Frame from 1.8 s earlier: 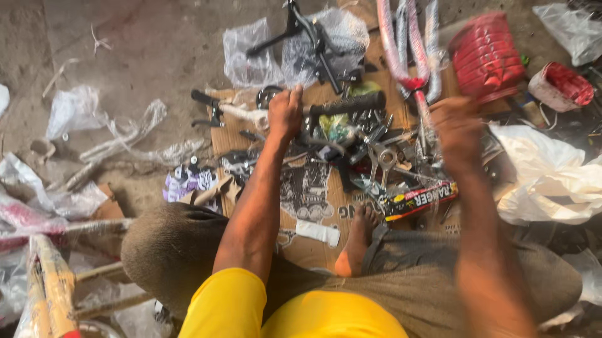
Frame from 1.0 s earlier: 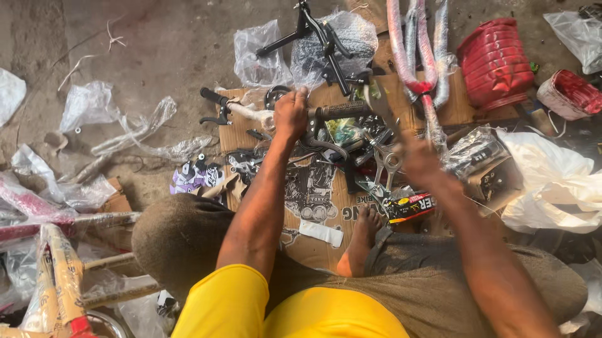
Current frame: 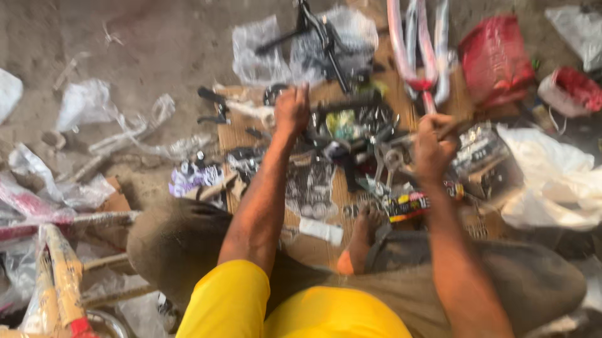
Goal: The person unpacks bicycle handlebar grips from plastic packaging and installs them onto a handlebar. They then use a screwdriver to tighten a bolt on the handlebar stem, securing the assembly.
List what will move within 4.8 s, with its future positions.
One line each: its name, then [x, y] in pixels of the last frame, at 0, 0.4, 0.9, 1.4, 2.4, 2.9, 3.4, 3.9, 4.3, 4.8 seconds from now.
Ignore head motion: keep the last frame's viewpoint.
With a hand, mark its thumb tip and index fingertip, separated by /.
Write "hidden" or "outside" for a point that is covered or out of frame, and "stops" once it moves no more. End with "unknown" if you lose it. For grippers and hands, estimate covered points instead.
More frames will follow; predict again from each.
wrapped handlebar with black grips and brake levers: [268, 115] [267, 116] [268, 117] [268, 115] [274, 115] [318, 116] [314, 132] [321, 127] [332, 117] [317, 123]
flat steel wrench: [451, 128] [382, 113] [482, 110] [461, 133] hidden hidden [324, 177] stops
left hand: [306, 78]/[304, 95] [306, 78]/[304, 95] [306, 77]/[303, 93] [306, 74]/[302, 88] [345, 79]/[338, 90] [387, 194]/[367, 183] [310, 231]/[296, 222] [266, 168]/[276, 151] [232, 127]/[225, 126] [225, 140]/[221, 138]
right hand: [404, 125]/[406, 124] [399, 130]/[407, 125] [415, 119]/[413, 122] [398, 129]/[397, 129] [351, 152]/[353, 150] [374, 115]/[370, 117] [311, 120]/[333, 115] [343, 101]/[342, 105] [357, 93]/[346, 99] [341, 100]/[329, 111]

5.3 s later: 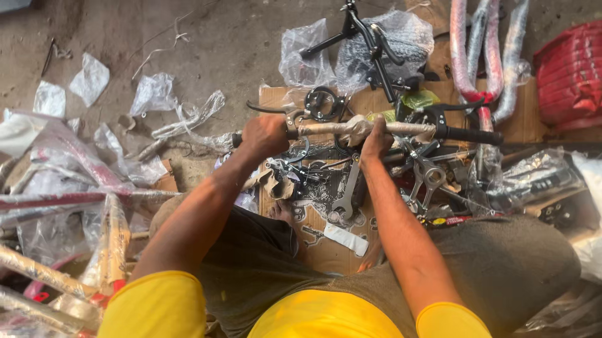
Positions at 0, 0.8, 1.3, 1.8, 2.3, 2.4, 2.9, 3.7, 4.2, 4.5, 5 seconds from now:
wrapped handlebar with black grips and brake levers: [356, 129] [385, 124] [384, 122] [374, 130] [391, 144] [360, 132] [388, 125] [382, 120] [381, 119] [379, 118] [374, 120]
red screwdriver: hidden hidden hidden hidden hidden hidden hidden [407, 137] [394, 113] [405, 101] [394, 114]
left hand: [286, 138]/[281, 135] [310, 90]/[307, 73] [315, 81]/[313, 76] [305, 106]/[311, 98] [312, 108]/[319, 97] [321, 112]/[327, 102] [344, 102]/[346, 95] [349, 91]/[349, 81] [353, 91]/[346, 90] [351, 96]/[349, 100] [351, 101]/[347, 103]
right hand: [386, 106]/[371, 116] [405, 113]/[378, 121] [396, 113]/[386, 134] [323, 61]/[321, 85] [325, 71]/[325, 82] [345, 84]/[346, 84] [393, 183]/[398, 175] [421, 163]/[418, 143] [421, 125]/[409, 120] [425, 111]/[429, 108] [422, 128]/[416, 113]

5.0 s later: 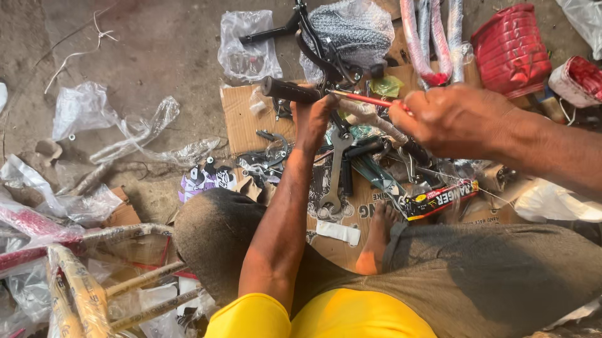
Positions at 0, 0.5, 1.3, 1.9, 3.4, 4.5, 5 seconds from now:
wrapped handlebar with black grips and brake levers: [357, 111] [361, 111] [363, 108] [352, 110] [326, 157] [344, 104] [383, 106]
red screwdriver: [384, 103] [380, 98] [415, 143] [442, 162] hidden [406, 136] [511, 49]
left hand: [333, 94]/[327, 97] [331, 94]/[326, 97] [342, 92]/[341, 92] [358, 105]/[344, 106] [377, 156]/[378, 137] [366, 107]/[359, 87] [387, 125]/[389, 98]
right hand: [414, 114]/[404, 100] [388, 108]/[391, 98] [427, 160]/[429, 140] [447, 176]/[451, 164] [412, 197]/[413, 189] [422, 151]/[423, 141] [498, 68]/[476, 78]

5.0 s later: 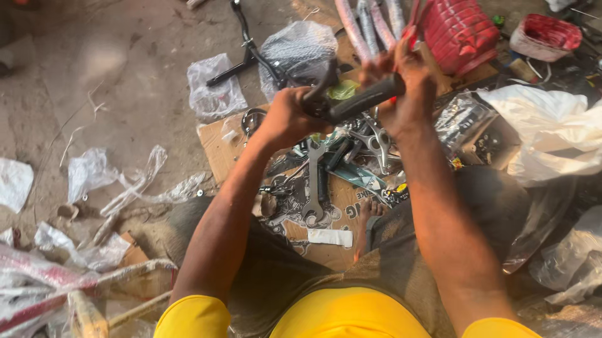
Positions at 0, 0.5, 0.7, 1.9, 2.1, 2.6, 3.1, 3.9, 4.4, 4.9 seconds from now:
wrapped handlebar with black grips and brake levers: [318, 111] [297, 91] [255, 105] [268, 123] [269, 129] [270, 138] [269, 138] [290, 101] [230, 70] [199, 66]
red screwdriver: [410, 33] outside [377, 0] [332, 110] [346, 113] [345, 116] [331, 137] [335, 183] stops
left hand: [328, 126]/[325, 102] [313, 100]/[303, 85] [260, 49]/[247, 39] [277, 65]/[258, 64] [276, 65]/[260, 66] [266, 77]/[257, 68] [274, 76]/[257, 73] [276, 129]/[257, 90] [243, 71]/[227, 56] [222, 63]/[211, 53]
right hand: [403, 53]/[391, 65] outside/[360, 7] [349, 14]/[350, 30] [353, 135]/[340, 122] [353, 129]/[358, 117] [352, 136]/[358, 115] [333, 162]/[334, 135] [280, 123]/[286, 114] [406, 1]/[410, 3] [330, 82]/[337, 81]

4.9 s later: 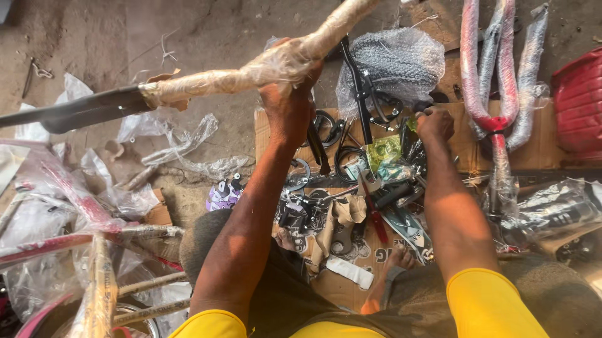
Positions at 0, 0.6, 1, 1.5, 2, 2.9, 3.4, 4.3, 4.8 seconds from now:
wrapped handlebar with black grips and brake levers: [282, 64] [226, 87] [237, 88] [235, 108] [235, 121] [286, 176] [332, 177] outside outside
small black stem cap: [422, 108] [339, 180] [339, 192] [318, 209] [320, 205] [328, 203] [361, 208] hidden hidden
left hand: [309, 67]/[301, 53] [279, 45]/[258, 23] [305, 67]/[293, 65] [290, 82]/[275, 49] [286, 86]/[285, 63] [340, 135]/[329, 118] [378, 153]/[370, 136] [415, 206]/[415, 179] [396, 199]/[400, 179]
right hand: [415, 107]/[423, 107] [355, 170]/[357, 154] [375, 171]/[361, 158] [330, 187]/[337, 165] [298, 198]/[311, 171] [319, 193]/[329, 184] [342, 205]/[340, 182] [556, 214]/[571, 223] [550, 242]/[538, 248]

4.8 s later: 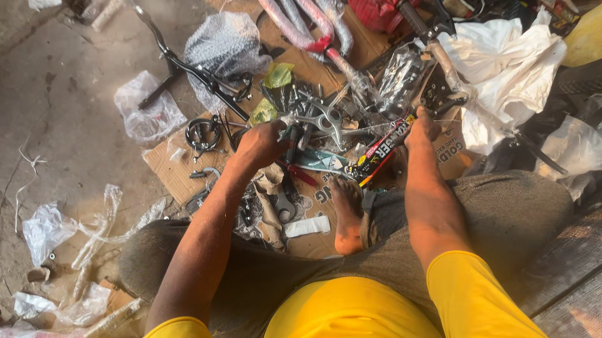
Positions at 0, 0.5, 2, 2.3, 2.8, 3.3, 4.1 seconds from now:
wrapped handlebar with black grips and brake levers: [466, 92] [454, 98] hidden hidden [414, 116] stops
left hand: [290, 144]/[284, 128] [297, 149]/[295, 135] [195, 102]/[194, 100] [163, 128]/[137, 113] [200, 149]/[182, 129] [225, 143]/[216, 127] [224, 146]/[213, 134]
right hand: [422, 101]/[422, 111] [411, 108]/[414, 111] [175, 112]/[157, 109] [185, 120]/[182, 114] [281, 115]/[278, 108] [278, 183]/[280, 178] [250, 165]/[264, 171]

